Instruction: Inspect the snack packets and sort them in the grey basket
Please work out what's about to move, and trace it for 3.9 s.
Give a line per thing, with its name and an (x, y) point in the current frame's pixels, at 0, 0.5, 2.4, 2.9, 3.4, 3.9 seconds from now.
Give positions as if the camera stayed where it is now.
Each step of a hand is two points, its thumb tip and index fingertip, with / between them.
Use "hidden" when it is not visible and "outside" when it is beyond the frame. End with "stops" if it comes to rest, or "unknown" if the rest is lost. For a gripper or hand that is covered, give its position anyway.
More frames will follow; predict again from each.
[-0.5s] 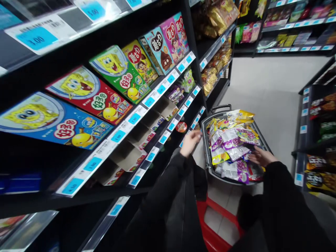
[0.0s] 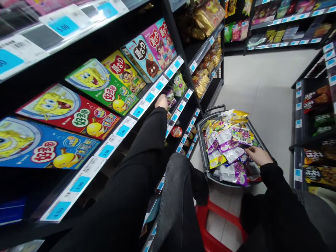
purple and white grape candy packet: hidden (185, 122) (230, 177) (227, 179) stops
right hand: (245, 150)/(246, 153) (234, 149)/(232, 151) (242, 185)/(248, 166) (242, 193)/(243, 175) (243, 185)/(243, 179) (243, 181)/(247, 183)

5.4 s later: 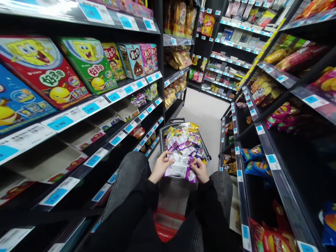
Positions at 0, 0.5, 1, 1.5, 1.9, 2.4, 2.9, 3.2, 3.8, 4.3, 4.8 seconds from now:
left hand: (176, 160)/(173, 153) (177, 162)/(178, 165) (174, 159)/(174, 167) (176, 162)/(172, 170) (174, 160)/(172, 170) (172, 162)/(170, 154) (172, 159)/(172, 157) (171, 159)/(174, 160) (177, 168)/(174, 163) (176, 167)/(178, 163) (176, 165)/(177, 165)
right hand: (190, 164)/(193, 166) (191, 164)/(192, 160) (192, 163)/(190, 163) (192, 164)/(190, 163) (188, 166)/(188, 165) (193, 168)/(187, 163) (189, 166)/(188, 163) (194, 166)/(189, 166) (187, 168)/(186, 164) (188, 168)/(186, 165) (189, 166)/(187, 167)

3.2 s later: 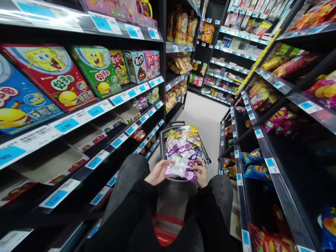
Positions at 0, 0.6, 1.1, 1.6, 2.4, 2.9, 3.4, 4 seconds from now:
left hand: (171, 161)/(174, 162) (178, 171)/(175, 166) (177, 169)/(178, 165) (177, 167)/(177, 168) (175, 162)/(176, 161) (173, 166)/(174, 163) (175, 165)/(175, 156) (173, 162)/(171, 158)
right hand: (194, 169)/(189, 169) (187, 170)/(187, 167) (188, 170)/(187, 168) (190, 169)/(188, 169) (190, 166)/(189, 163) (195, 167)/(191, 164) (194, 167)/(192, 161) (188, 166)/(188, 165)

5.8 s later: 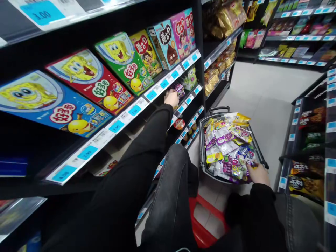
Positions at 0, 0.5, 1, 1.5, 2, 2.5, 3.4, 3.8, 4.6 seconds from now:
purple and white grape candy packet: (234, 167) (233, 167) (235, 168) (244, 173) hidden hidden hidden hidden hidden
purple and white grape candy packet: hidden hidden (175, 94) (214, 169) (220, 160) (218, 167) (220, 161) stops
right hand: (247, 164)/(254, 164) (244, 162)/(248, 163) (249, 161)/(250, 161) (221, 162)/(209, 161) (227, 164)/(231, 150) (228, 173)/(228, 157) (230, 169)/(229, 160) (233, 161)/(231, 161) (233, 161)/(240, 156)

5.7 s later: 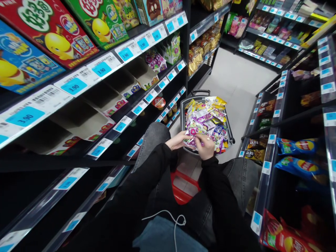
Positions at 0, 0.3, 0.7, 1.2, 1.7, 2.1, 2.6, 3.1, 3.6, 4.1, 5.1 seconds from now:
purple and white grape candy packet: (196, 136) (198, 148) (204, 138) (200, 140) (201, 137) (199, 136) (198, 134) (199, 136) (199, 135) (200, 134) (201, 137)
left hand: (194, 139)/(196, 135) (194, 150)/(200, 146) (196, 133)/(196, 135) (191, 131)/(193, 131) (196, 137)/(197, 128) (196, 139)/(196, 132) (194, 133)/(194, 134) (194, 134)/(192, 136) (193, 132)/(192, 134) (196, 135)/(195, 131) (193, 135)/(191, 134)
right hand: (196, 138)/(195, 135) (208, 141)/(209, 139) (217, 136)/(218, 136) (210, 140)/(208, 139) (209, 138)/(211, 129) (206, 139)/(206, 135) (206, 135)/(205, 135) (206, 136)/(205, 137) (206, 137)/(206, 132) (211, 133)/(211, 134) (213, 133)/(213, 134)

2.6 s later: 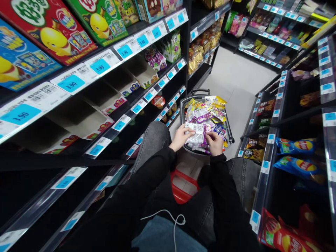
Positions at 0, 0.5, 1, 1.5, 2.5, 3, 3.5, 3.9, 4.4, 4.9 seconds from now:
left hand: (194, 133)/(194, 133) (194, 133)/(192, 136) (193, 132)/(192, 133) (196, 134)/(195, 131) (193, 135)/(191, 134) (193, 134)/(193, 131) (193, 135)/(194, 136) (191, 131)/(191, 131) (192, 139)/(194, 134) (192, 134)/(188, 126)
right hand: (206, 135)/(205, 135) (206, 136)/(205, 137) (206, 136)/(206, 132) (212, 132)/(211, 133) stops

